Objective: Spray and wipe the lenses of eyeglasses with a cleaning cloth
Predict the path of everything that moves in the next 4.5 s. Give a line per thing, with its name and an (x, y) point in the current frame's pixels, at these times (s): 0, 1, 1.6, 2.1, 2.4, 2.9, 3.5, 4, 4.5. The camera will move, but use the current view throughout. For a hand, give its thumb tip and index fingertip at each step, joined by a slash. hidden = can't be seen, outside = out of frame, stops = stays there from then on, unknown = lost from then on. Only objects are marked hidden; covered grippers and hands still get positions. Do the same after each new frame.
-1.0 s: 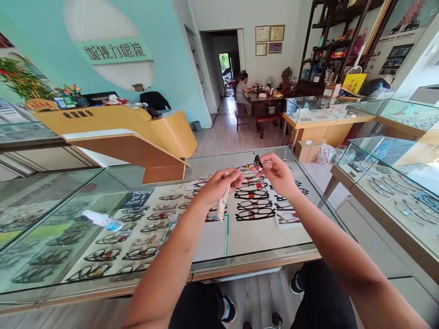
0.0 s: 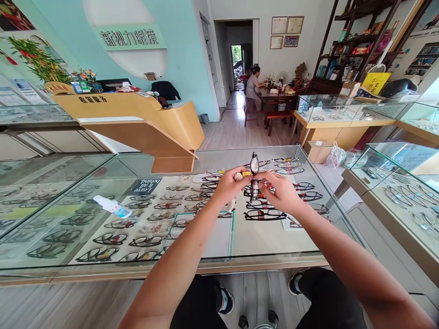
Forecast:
black round-frame eyeglasses: (254, 175) (265, 178) (278, 164) (279, 164) (296, 153) (293, 156) (293, 157) (297, 156) (298, 159)
beige cleaning cloth: (235, 187) (230, 172) (237, 179) (247, 186) (238, 181) (244, 198) (256, 214) stops
left hand: (254, 177)/(250, 177) (237, 166)/(238, 166) (245, 171)/(246, 167) (262, 184)/(261, 183) (255, 175)/(252, 169) (251, 176)/(251, 176) (250, 182)/(251, 173) (131, 217)/(102, 211) (129, 206)/(80, 214)
right hand: (260, 185)/(254, 181) (266, 178)/(268, 178) (280, 163)/(281, 168) (281, 165)/(279, 166) (297, 154)/(294, 158) (297, 155)/(294, 154) (297, 158)/(295, 157) (302, 158)/(298, 158) (302, 158)/(299, 158)

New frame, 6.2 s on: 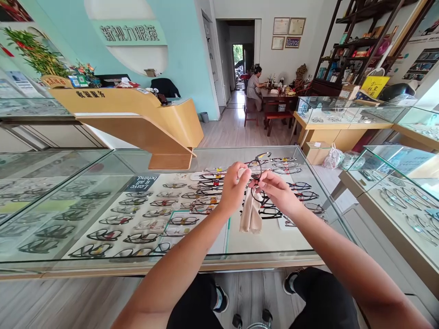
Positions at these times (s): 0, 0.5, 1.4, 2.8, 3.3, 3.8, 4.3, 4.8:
black round-frame eyeglasses: (257, 181) (268, 169) (274, 166) (279, 162) (276, 164) (273, 166) (271, 168) (269, 170)
beige cleaning cloth: (250, 213) (250, 213) (250, 213) (251, 213) (249, 192) (257, 186) (264, 190) (264, 190)
small white spray bottle: (242, 174) (252, 185) (170, 163) (179, 172) stops
left hand: (250, 168)/(248, 175) (263, 182)/(255, 183) (182, 165)/(175, 161) (257, 198)/(248, 199) (250, 178)/(249, 180) (256, 175)/(246, 182) (266, 188)/(263, 192) (272, 184)/(263, 191)
right hand: (260, 183)/(261, 184) (272, 170)/(273, 172) (278, 167)/(279, 170) (283, 161)/(285, 165) (281, 165)/(280, 168) (277, 166)/(277, 170) (274, 169)/(274, 173) (273, 173)/(273, 175)

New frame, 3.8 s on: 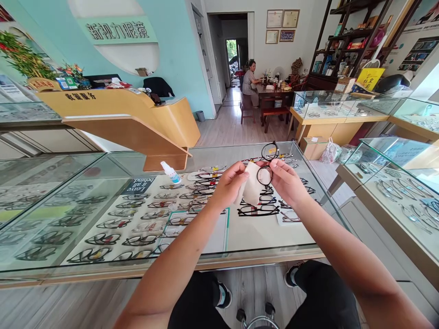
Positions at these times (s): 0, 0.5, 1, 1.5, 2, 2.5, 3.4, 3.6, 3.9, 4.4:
black round-frame eyeglasses: (267, 164) (265, 166) (263, 168) (263, 168) (261, 172) (251, 163) (261, 171) (260, 173) (257, 164) (261, 172)
beige cleaning cloth: (250, 185) (258, 188) (258, 187) (261, 188) (254, 187) (254, 180) (255, 189) stops
left hand: (250, 173)/(241, 180) (261, 186)/(258, 189) (267, 181)/(258, 189) (270, 189)/(266, 188) (263, 179)/(262, 179) (259, 176)/(257, 179) (265, 180)/(263, 179) (258, 175)/(256, 184) unknown
right hand: (271, 164)/(271, 167) (268, 166)/(268, 170) (266, 170)/(268, 172) (268, 171)/(268, 173) (264, 174)/(264, 179) (255, 184)/(258, 169) (264, 174)/(261, 176) (262, 177)/(260, 179) (267, 170)/(261, 169) (263, 175)/(261, 185)

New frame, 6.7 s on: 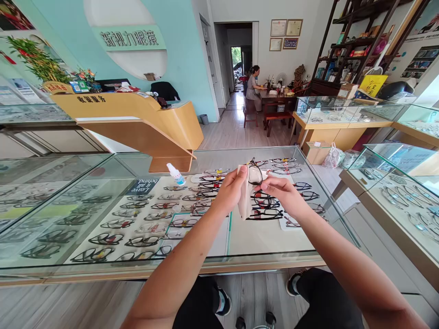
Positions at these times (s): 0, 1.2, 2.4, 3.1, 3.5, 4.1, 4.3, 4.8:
black round-frame eyeglasses: (256, 186) (259, 187) (259, 193) (257, 190) (260, 191) (257, 196) (260, 191) (276, 174)
beige cleaning cloth: hidden (251, 188) (251, 195) (250, 191) (252, 195) (249, 195) (249, 194) (240, 185)
right hand: (261, 185)/(258, 191) (262, 186)/(260, 194) (258, 194)/(254, 201) (262, 190)/(257, 196) (263, 192)/(261, 194) (261, 196)/(255, 202) (265, 191)/(262, 196) (280, 174)/(277, 182)

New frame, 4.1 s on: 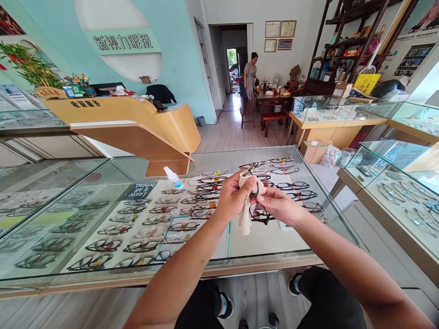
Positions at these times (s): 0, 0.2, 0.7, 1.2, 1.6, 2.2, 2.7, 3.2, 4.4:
black round-frame eyeglasses: (255, 196) (258, 192) (273, 175) (263, 175) (258, 182) (271, 176) (267, 178) (256, 100) (259, 98)
beige cleaning cloth: (247, 196) (247, 195) (238, 186) (248, 185) (247, 181) (245, 187) (237, 186) (195, 130) (202, 132)
left hand: (255, 176)/(252, 188) (239, 167)/(248, 180) (238, 165)/(242, 179) (240, 163)/(250, 162) (235, 160)/(248, 157) (266, 192)/(257, 162) (260, 186)/(250, 165) (251, 127)/(199, 83) (242, 120)/(213, 95)
right hand: (259, 197)/(253, 203) (263, 192)/(260, 197) (277, 174)/(275, 182) (262, 183)/(261, 187) (259, 187)/(259, 190) (274, 179)/(277, 189) (288, 180)/(274, 180) (272, 142)/(303, 88) (287, 124)/(302, 91)

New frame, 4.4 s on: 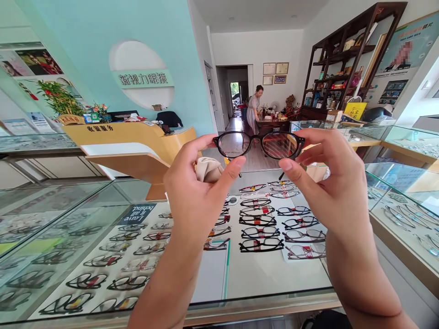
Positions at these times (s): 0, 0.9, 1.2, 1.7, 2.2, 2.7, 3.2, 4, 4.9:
black round-frame eyeglasses: (257, 143) (258, 144) (257, 144) (258, 142) (253, 142) (250, 144) (249, 145) (245, 142) (255, 148)
beige cleaning cloth: (208, 170) (211, 170) (211, 168) (213, 174) (215, 170) (212, 174) (213, 174) (208, 168) (218, 176)
left hand: (243, 159)/(219, 139) (242, 160)/(222, 138) (241, 159)/(223, 134) (248, 159)/(217, 130) (247, 157)/(216, 128) (246, 157)/(206, 137) (246, 157)/(204, 138) (241, 154)/(208, 130) (255, 165)/(210, 136)
right hand: (281, 164)/(292, 137) (286, 165)/(300, 140) (287, 166)/(301, 141) (290, 162)/(297, 135) (287, 166)/(296, 134) (282, 163)/(290, 132) (282, 163)/(288, 133) (302, 152)/(293, 136) (303, 143)/(295, 140)

